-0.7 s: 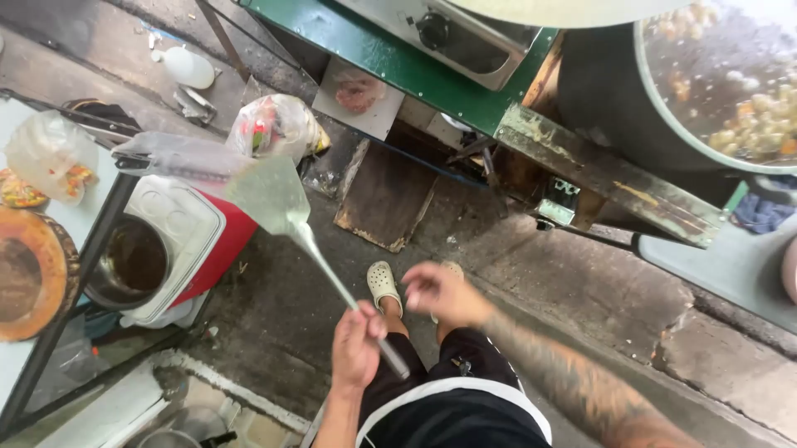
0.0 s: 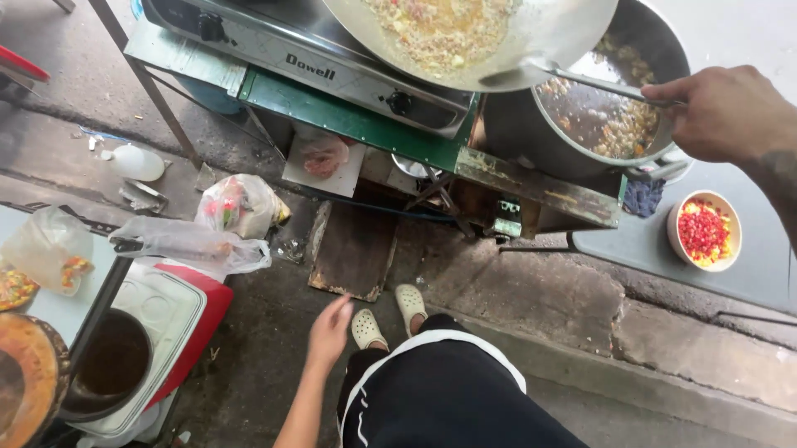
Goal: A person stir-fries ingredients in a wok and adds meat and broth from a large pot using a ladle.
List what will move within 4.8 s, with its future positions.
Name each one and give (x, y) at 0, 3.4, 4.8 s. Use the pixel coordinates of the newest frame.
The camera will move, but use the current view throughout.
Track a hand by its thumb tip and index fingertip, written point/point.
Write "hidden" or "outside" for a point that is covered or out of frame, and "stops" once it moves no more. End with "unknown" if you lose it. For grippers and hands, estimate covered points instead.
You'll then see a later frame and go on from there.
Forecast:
metal wok spatula: (579, 78) outside (515, 51)
left hand: (348, 307)/(350, 295) (296, 412)/(299, 410) (283, 383)/(288, 381)
right hand: (668, 104)/(642, 94) (499, 40)/(481, 28) (592, 66)/(572, 66)

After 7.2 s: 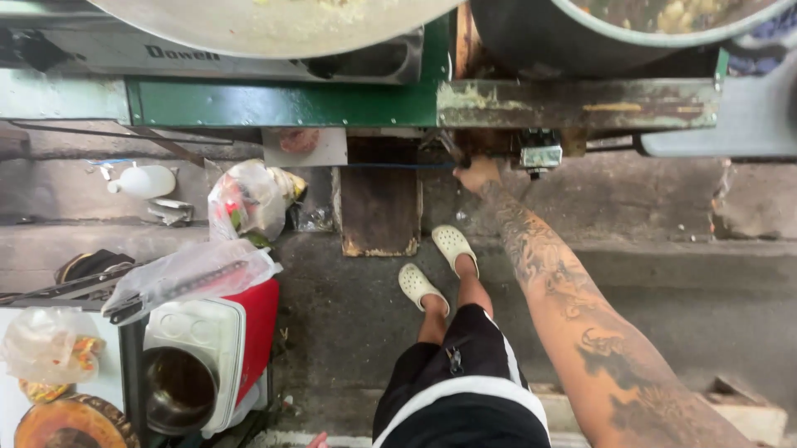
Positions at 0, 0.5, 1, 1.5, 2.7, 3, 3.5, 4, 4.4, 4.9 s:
long metal ladle with wooden grip: (451, 149) (531, 217) (706, 375) outside outside (767, 1) (794, 7) outside (793, 19) (796, 26)
right hand: (460, 168)/(468, 166) (558, 309)/(564, 311) outside outside outside outside outside outside outside outside

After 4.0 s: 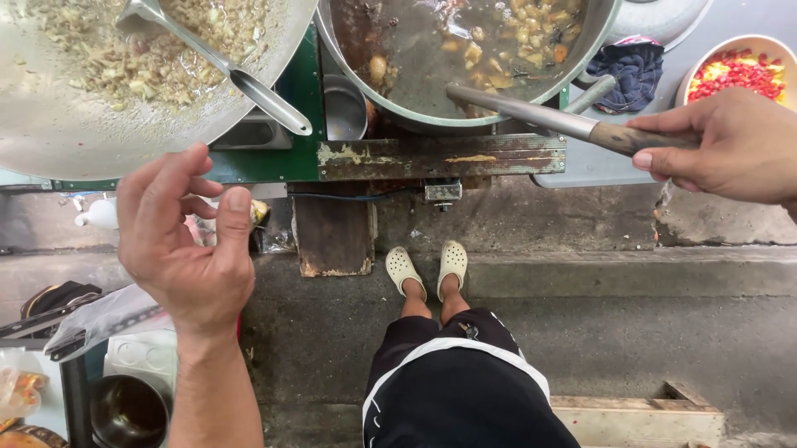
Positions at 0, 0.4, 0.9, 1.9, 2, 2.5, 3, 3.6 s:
metal wok spatula: (205, 52) (205, 52) (201, 48) (111, 61) (110, 65) (114, 76) (114, 76) (97, 97)
long metal ladle with wooden grip: (529, 113) (531, 112) (537, 116) (525, 106) (521, 102) (536, 72) outside outside
left hand: (236, 180)/(200, 152) (286, 150)/(260, 85) (273, 105)/(286, 98) (70, 136)/(50, 130) (70, 143)/(47, 134) (70, 172)/(50, 156) (60, 189)/(52, 167) outside
right hand: (637, 159)/(623, 129) (654, 173)/(641, 138) (664, 187)/(652, 151) (639, 205)/(633, 168) (636, 203)/(636, 163) (626, 180)/(634, 138) (609, 45)/(609, 16) (654, 17)/(603, 10)

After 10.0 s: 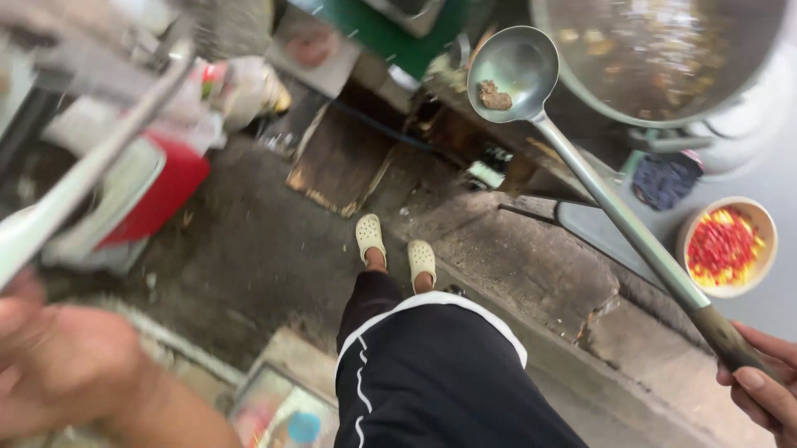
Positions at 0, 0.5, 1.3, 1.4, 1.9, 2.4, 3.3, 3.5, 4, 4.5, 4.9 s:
metal wok spatula: (124, 131) (78, 394) outside outside (93, 440) (247, 292) (356, 213) (357, 207) (364, 198) (364, 187) (355, 175)
long metal ladle with wooden grip: (610, 205) (251, 232) outside outside (166, 310) (316, 240) (701, 62) (621, 85) (647, 65) (624, 86) (646, 107)
small brown scrap of meat: (493, 96) (171, 250) hidden hidden hidden hidden hidden hidden hidden hidden hidden
left hand: outside/(42, 323) (90, 415)/(91, 406) outside outside (101, 441)/(98, 444) (188, 348)/(184, 352) (316, 253)/(317, 253) (325, 259)/(327, 245) (361, 270)/(362, 246) (361, 269)/(362, 244) (351, 268)/(350, 238)
right hand: (749, 377)/(734, 321) (342, 251)/(333, 221) (12, 426)/outside outside (234, 313)/(237, 297) unknown

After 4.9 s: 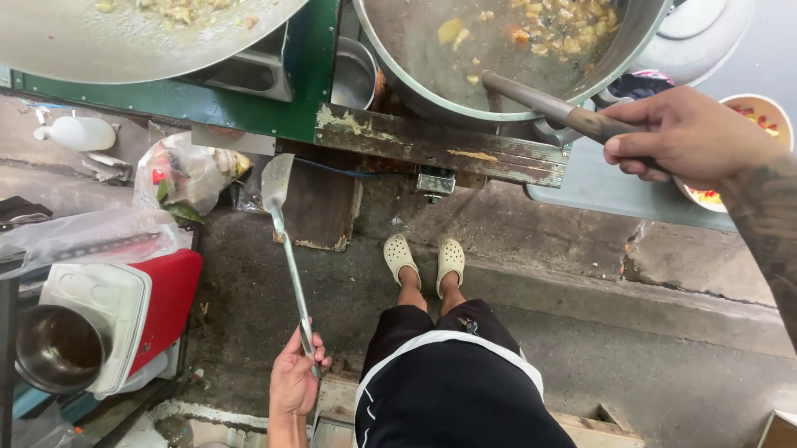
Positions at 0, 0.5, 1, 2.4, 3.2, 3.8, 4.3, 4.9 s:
metal wok spatula: (290, 255) (274, 250) (273, 249) (412, 163) (412, 158) (392, 138) (410, 52) (445, 57)
long metal ladle with wooden grip: (533, 100) (547, 101) (549, 103) (664, 146) (684, 102) (682, 69) (680, 72) (697, 77)
large chunk of meat on the bone: hidden hidden (460, 49) (553, 83) (525, 60) (513, 6) (499, 23) (520, 38)
left hand: (319, 352)/(310, 318) (316, 357)/(307, 321) (315, 359)/(307, 322) (351, 264)/(348, 252) (342, 228)/(342, 226) (334, 222)/(333, 214) (347, 150)/(339, 130) (376, 143)/(363, 120)
right hand: (603, 151)/(581, 146) (646, 166)/(618, 134) (652, 182)/(627, 147) outside outside outside outside outside

